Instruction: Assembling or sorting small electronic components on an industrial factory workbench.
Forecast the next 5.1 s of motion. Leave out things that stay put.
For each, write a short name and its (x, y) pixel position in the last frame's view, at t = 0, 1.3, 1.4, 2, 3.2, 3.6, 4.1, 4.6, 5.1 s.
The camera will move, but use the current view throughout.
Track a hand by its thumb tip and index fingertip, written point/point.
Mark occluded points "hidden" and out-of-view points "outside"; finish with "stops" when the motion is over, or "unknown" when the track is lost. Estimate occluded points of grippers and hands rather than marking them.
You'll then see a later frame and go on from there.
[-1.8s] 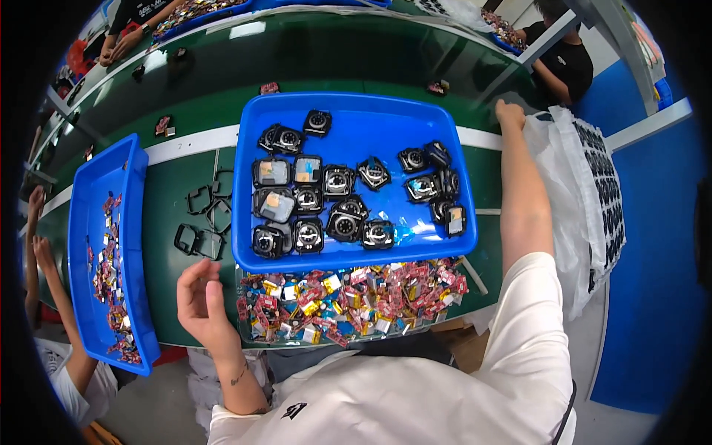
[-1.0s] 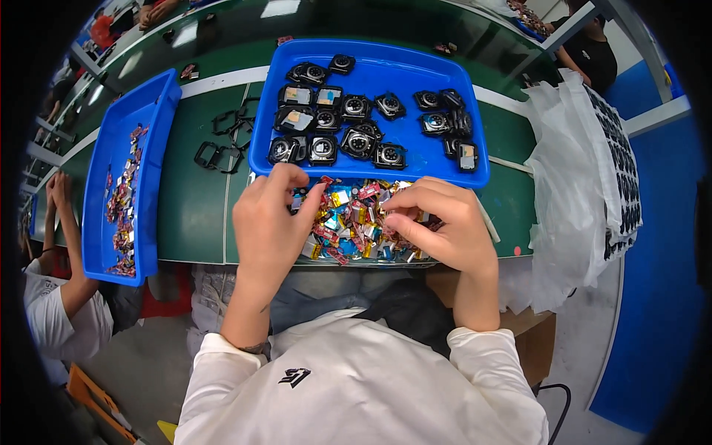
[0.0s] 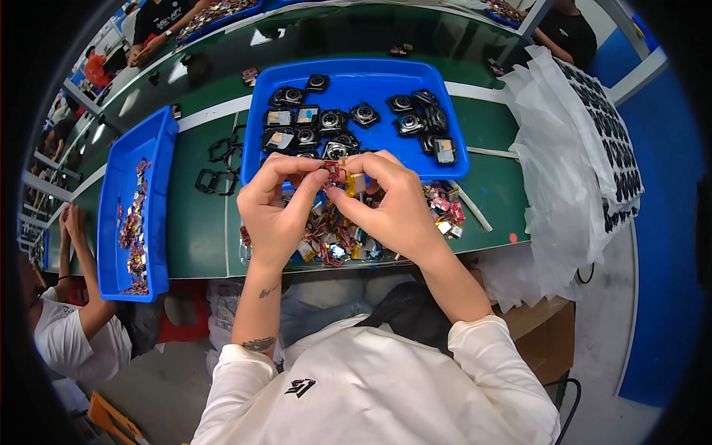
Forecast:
red circuit board with battery: (333, 174) (335, 237) (330, 237) (333, 256) (325, 257) (308, 251) (304, 251) (295, 232) (311, 220)
black smartwatch case: (368, 160) (368, 160) (368, 160) (368, 160) (368, 160) (368, 160) (367, 161) (355, 179) (347, 207)
left hand: (323, 179)/(316, 166) (334, 254)/(327, 234) (332, 252)/(325, 233) (347, 263)/(343, 251) (336, 259)/(337, 257) (314, 255)/(315, 256) (314, 253)/(313, 256) (324, 225)/(321, 219) (335, 215)/(331, 209)
right hand: (338, 199)/(342, 171) (347, 241)/(348, 233) (349, 238)/(350, 229) (350, 243)/(358, 241) (351, 240)/(352, 247) (410, 196)/(409, 190) (372, 178)/(360, 157) (366, 180)/(354, 154) (351, 220)/(340, 192)

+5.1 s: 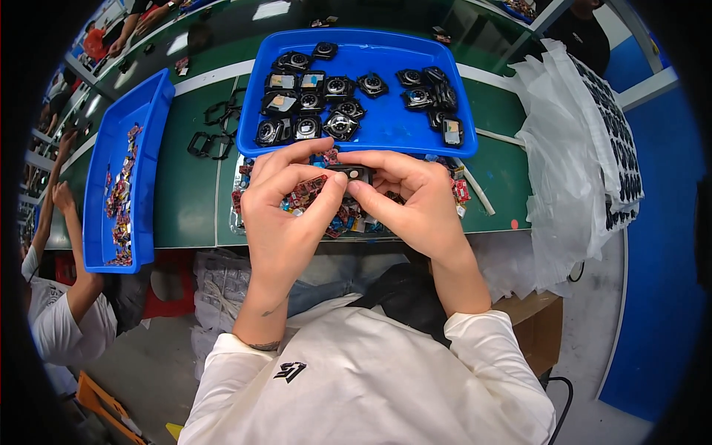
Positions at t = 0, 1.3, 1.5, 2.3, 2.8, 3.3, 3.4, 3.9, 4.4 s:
red circuit board with battery: (311, 187) (328, 185) (333, 191) (350, 195) (351, 196) (474, 16) (481, 27) (469, 42) (469, 42)
black smartwatch case: (352, 175) (359, 175) (361, 174) (367, 188) (365, 178) (478, 17) (486, 26) (472, 39) (472, 39)
left hand: (338, 182)/(335, 175) (326, 189)/(323, 179) (331, 196)/(326, 189) (344, 203)/(336, 196) (340, 207)/(320, 198) (185, 200)/(190, 203) (193, 196)/(198, 199) (197, 193)/(201, 197) (207, 181)/(210, 183)
right hand: (354, 189)/(345, 159) (365, 172)/(355, 154) (361, 174)/(355, 154) (361, 192)/(363, 172) (370, 183)/(370, 167) (479, 36)/(477, 38) (487, 44)/(486, 47) (497, 38)/(495, 39) (406, 105)/(399, 103)

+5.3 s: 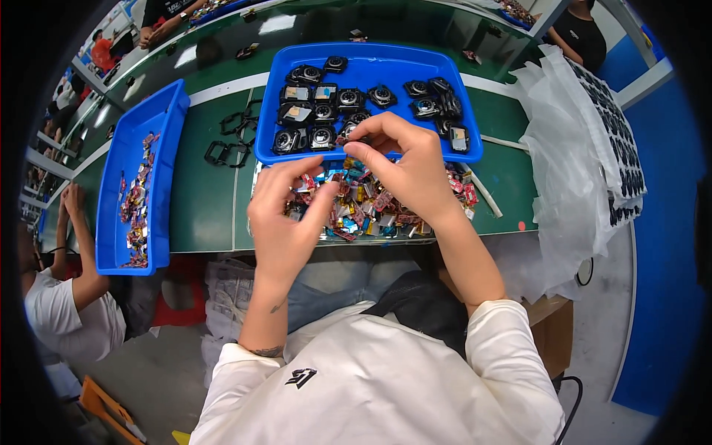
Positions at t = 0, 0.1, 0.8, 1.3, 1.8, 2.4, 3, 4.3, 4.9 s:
red circuit board with battery: (347, 136) (350, 135) (361, 174) (346, 197) (334, 205) (337, 210) (334, 211) (340, 209) (344, 201)
black smartwatch case: (458, 138) (458, 138) (458, 138) (458, 138) (458, 138) (458, 138) (458, 138) (456, 131) (375, 190)
left hand: (327, 187)/(319, 168) (341, 186)/(336, 169) (345, 194)/(341, 159) (332, 207)/(330, 196) (335, 215)/(323, 212) (346, 218)/(343, 208) (333, 216)/(334, 211) (350, 219)/(350, 214) (363, 198)/(360, 194)
right hand: (354, 151)/(354, 138) (356, 148)/(360, 135) (372, 178)/(378, 160) (360, 204)/(368, 187) (378, 170)/(377, 158) (362, 198)/(361, 192) (361, 200)/(360, 203) (454, 137)/(465, 124) (380, 199)/(368, 170)

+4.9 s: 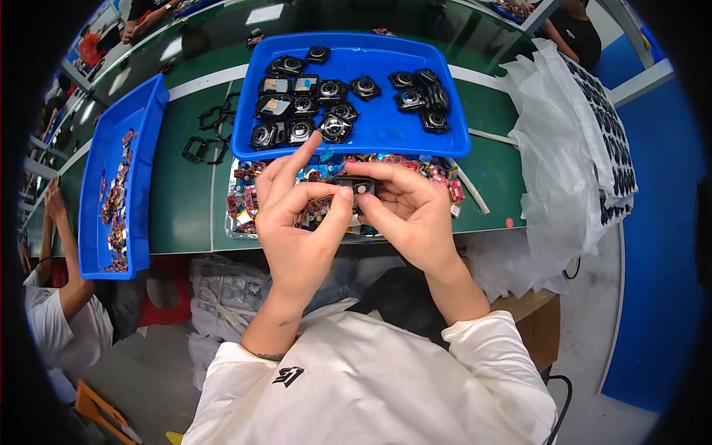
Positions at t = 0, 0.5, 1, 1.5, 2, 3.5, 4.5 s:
red circuit board with battery: (323, 201) (322, 202) (351, 196) (365, 206) (364, 175) (467, 44) (467, 44)
black smartwatch case: (356, 188) (354, 189) (364, 191) (384, 194) (377, 164) (469, 40) (469, 40)
red circuit board with blue film: hidden hidden hidden hidden hidden (338, 158) (357, 182)
left hand: (345, 195)/(341, 191) (343, 194)/(339, 189) (348, 204)/(343, 194) (352, 221)/(348, 211) (341, 209)/(317, 207) (330, 168)/(326, 159) (340, 178)/(348, 160)
right hand: (362, 196)/(350, 165) (361, 200)/(350, 171) (375, 191)/(362, 171) (371, 197)/(369, 178) (380, 168)/(377, 152) (367, 151)/(351, 130) (387, 191)/(385, 176)

